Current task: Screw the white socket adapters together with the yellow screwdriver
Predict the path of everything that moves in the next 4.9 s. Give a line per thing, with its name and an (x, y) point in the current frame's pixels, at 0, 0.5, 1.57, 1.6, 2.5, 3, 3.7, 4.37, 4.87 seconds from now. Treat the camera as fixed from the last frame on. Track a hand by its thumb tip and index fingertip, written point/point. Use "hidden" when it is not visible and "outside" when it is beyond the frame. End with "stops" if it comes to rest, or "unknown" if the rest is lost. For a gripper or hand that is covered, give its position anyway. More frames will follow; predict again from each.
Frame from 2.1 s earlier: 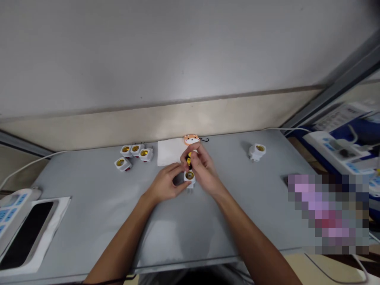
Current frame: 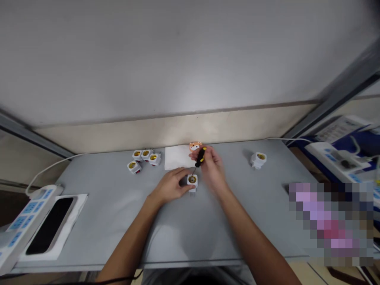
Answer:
yellow and black screwdriver: (199, 159) (225, 153) (221, 156) stops
white socket adapter: (192, 181) (141, 169) hidden hidden hidden (143, 166) stops
left hand: (193, 185)/(193, 176) (141, 168)/(140, 161) (155, 158)/(157, 151) (154, 158)/(156, 151) (152, 160)/(154, 153) (141, 158)/(142, 154) (131, 163)/(131, 160) (135, 164)/(134, 165) (137, 161)/(135, 164)
right hand: (208, 147)/(201, 148) (239, 137)/(233, 141) (229, 138)/(225, 143) stops

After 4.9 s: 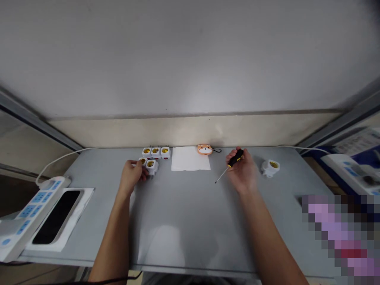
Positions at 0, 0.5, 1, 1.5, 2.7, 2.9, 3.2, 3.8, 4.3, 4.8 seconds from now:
yellow and black screwdriver: (233, 161) (259, 160) (274, 164) hidden (214, 180) (239, 170) (219, 175) (218, 175) (216, 174) (213, 172)
white socket adapter: (271, 167) (271, 167) (271, 167) (271, 167) (201, 187) (205, 189) stops
left hand: (144, 159)/(142, 162) (149, 164)/(148, 156) (152, 164)/(151, 156) (146, 164)/(145, 154) (202, 194)/(202, 179) (209, 201)/(208, 182) (209, 198)/(213, 187) stops
right hand: (243, 146)/(240, 149) (273, 148)/(270, 149) (285, 153)/(284, 153) unknown

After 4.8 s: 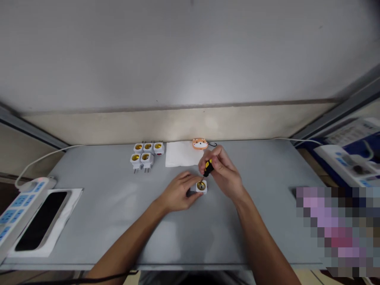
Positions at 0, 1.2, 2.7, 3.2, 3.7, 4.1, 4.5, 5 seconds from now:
left hand: (203, 193)/(207, 182) (202, 193)/(205, 184) (202, 193)/(202, 188) stops
right hand: (213, 157)/(213, 164) (211, 158)/(204, 170) (214, 158)/(211, 162) (214, 158)/(207, 163) (210, 158)/(205, 162) (207, 161)/(198, 160) (210, 159)/(206, 163) (211, 160)/(207, 165)

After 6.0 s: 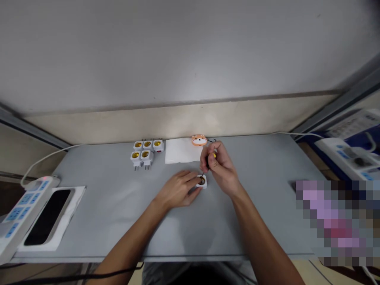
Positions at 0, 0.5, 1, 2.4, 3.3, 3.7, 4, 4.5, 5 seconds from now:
yellow and black screwdriver: (210, 161) (208, 161) (207, 162) (206, 162) (205, 165) (208, 165) (209, 166) (213, 165) (226, 160)
left hand: (201, 187)/(203, 183) (200, 187)/(203, 183) (200, 187)/(203, 184) (200, 187)/(203, 184) (200, 187)/(205, 183) (200, 187)/(203, 183) (200, 187)/(202, 181) (201, 187)/(202, 177) (194, 175)/(196, 175)
right hand: (208, 154)/(210, 157) (209, 153)/(208, 155) (209, 152)/(206, 156) (209, 154)/(203, 159) (213, 150)/(200, 162) (217, 152)/(207, 166) (212, 155)/(207, 169) (219, 153)/(213, 168) (248, 136)/(243, 155)

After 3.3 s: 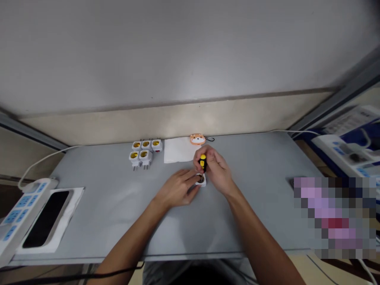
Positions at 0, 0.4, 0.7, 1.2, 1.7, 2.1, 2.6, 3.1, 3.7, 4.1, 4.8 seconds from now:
yellow and black screwdriver: (203, 163) (206, 162) (207, 164) (211, 163) (224, 157) (231, 154) (228, 155) (207, 163) (207, 163) (208, 162) (205, 167)
left hand: (199, 185)/(204, 181) (199, 185)/(202, 181) (199, 185)/(200, 180) (200, 185)/(201, 175) (193, 173)/(195, 173) (178, 153)/(177, 154) (183, 159)/(184, 158) (191, 182)/(202, 173) (202, 195)/(202, 174) (192, 189)/(199, 171) (195, 188)/(200, 173)
right hand: (211, 147)/(199, 161) (215, 150)/(205, 164) (210, 152)/(205, 166) (217, 150)/(211, 166) (246, 133)/(240, 152) (251, 131)/(247, 146) (245, 131)/(241, 148) (208, 147)/(208, 162) (208, 148)/(208, 161) (210, 147)/(209, 162) (206, 153)/(205, 168)

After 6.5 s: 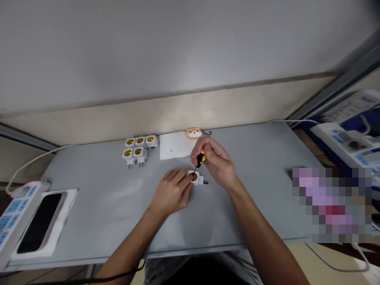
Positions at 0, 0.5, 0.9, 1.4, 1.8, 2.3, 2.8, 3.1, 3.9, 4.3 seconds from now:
right hand: (204, 143)/(199, 156) (202, 145)/(198, 156) (196, 149)/(197, 155) (199, 151)/(199, 155) (200, 149)/(193, 157) (203, 147)/(198, 155) (201, 150)/(195, 158) (201, 147)/(195, 160) (197, 152)/(195, 151) (199, 150)/(194, 151)

